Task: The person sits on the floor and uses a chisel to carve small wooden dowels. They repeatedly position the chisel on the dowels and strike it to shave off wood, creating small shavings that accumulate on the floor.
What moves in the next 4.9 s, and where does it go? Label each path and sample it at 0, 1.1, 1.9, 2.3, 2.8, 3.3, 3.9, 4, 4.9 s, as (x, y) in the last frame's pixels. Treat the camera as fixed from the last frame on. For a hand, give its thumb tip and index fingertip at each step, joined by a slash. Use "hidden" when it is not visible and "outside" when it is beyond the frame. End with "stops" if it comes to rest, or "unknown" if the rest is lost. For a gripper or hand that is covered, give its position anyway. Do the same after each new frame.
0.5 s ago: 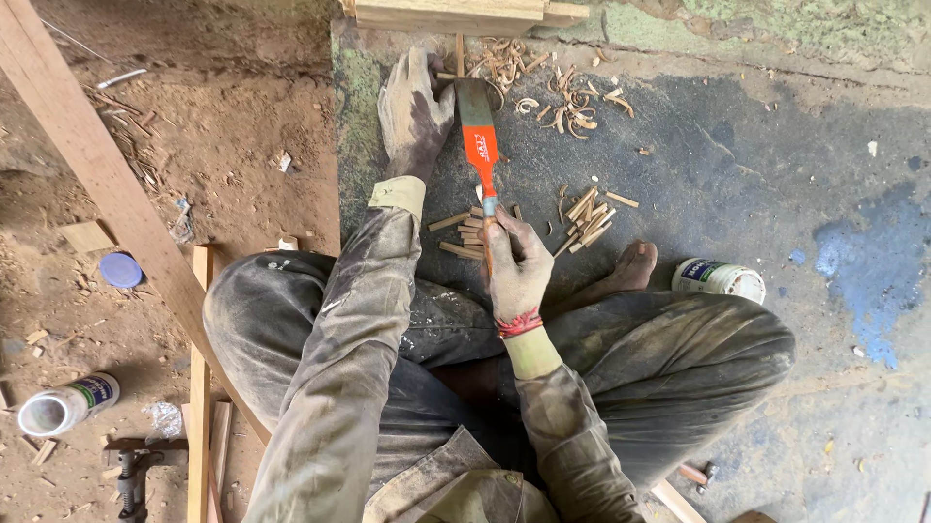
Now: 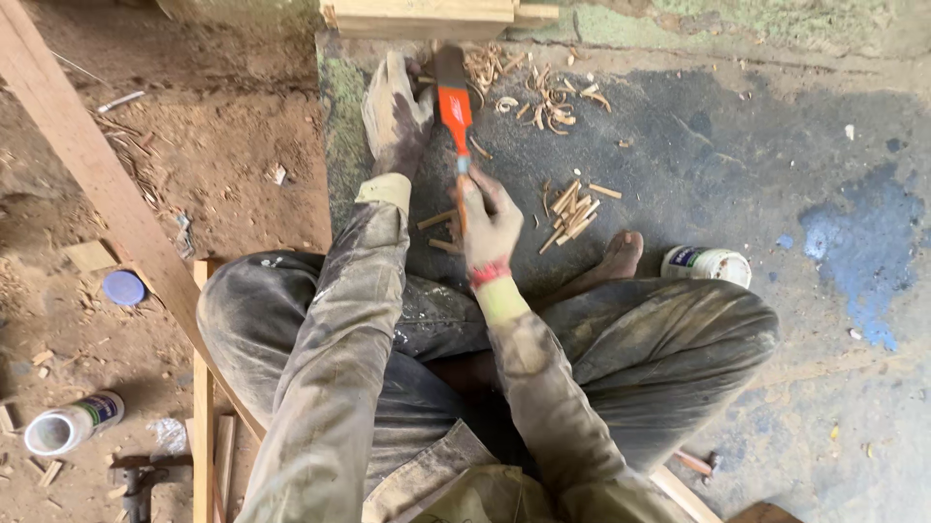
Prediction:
orange hand saw with wooden handle: (460, 134) (461, 130) (497, 175) (473, 171) (467, 167) (466, 152) (470, 148) (465, 161) (505, 174)
thin wooden dowel stick: (425, 80) (425, 79) (435, 85) (430, 83) (427, 81) (426, 71) (425, 85) (425, 87) (451, 85)
left hand: (433, 82)/(415, 69) (433, 86)/(409, 68) (443, 89)/(430, 67) (432, 93)/(417, 68) (434, 90)/(416, 64) (431, 104)/(414, 72) (435, 97)/(420, 67) (429, 95)/(416, 67) (449, 92)/(449, 73)
right hand: (468, 185)/(467, 170) (480, 178)/(481, 158) (515, 227)/(510, 209) (490, 227)/(488, 207) (484, 220)/(481, 205) (484, 213)/(482, 197) (480, 197)/(479, 181) (481, 204)/(479, 190) (521, 230)/(517, 211)

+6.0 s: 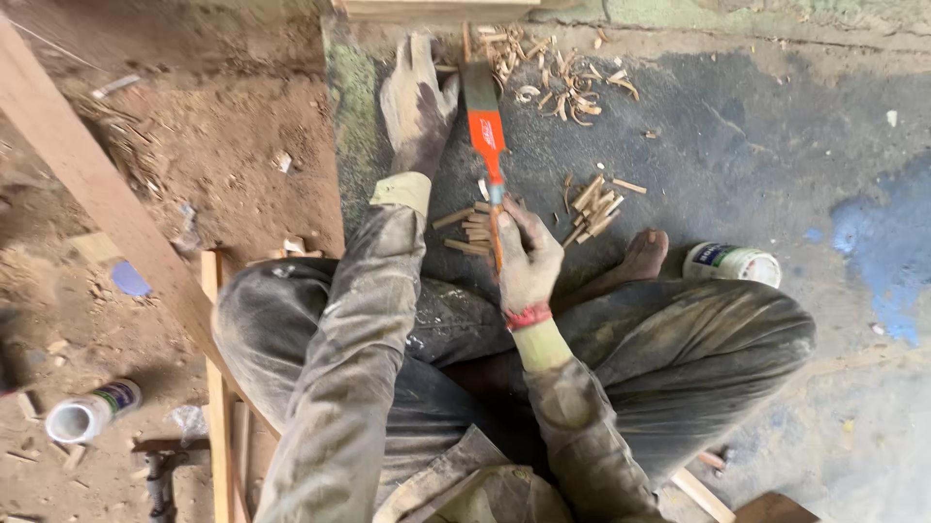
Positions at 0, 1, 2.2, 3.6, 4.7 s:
orange hand saw with wooden handle: (492, 160) (491, 148) (606, 194) (485, 165) (491, 135)
left hand: (451, 78)/(431, 51) (455, 84)/(424, 60) (420, 54)/(418, 48) (438, 85)/(428, 87) (449, 78)/(438, 76)
right hand: (500, 219)/(497, 200) (505, 205)/(507, 186) (613, 262)/(608, 237) (499, 222)/(499, 199) (506, 192)/(506, 172)

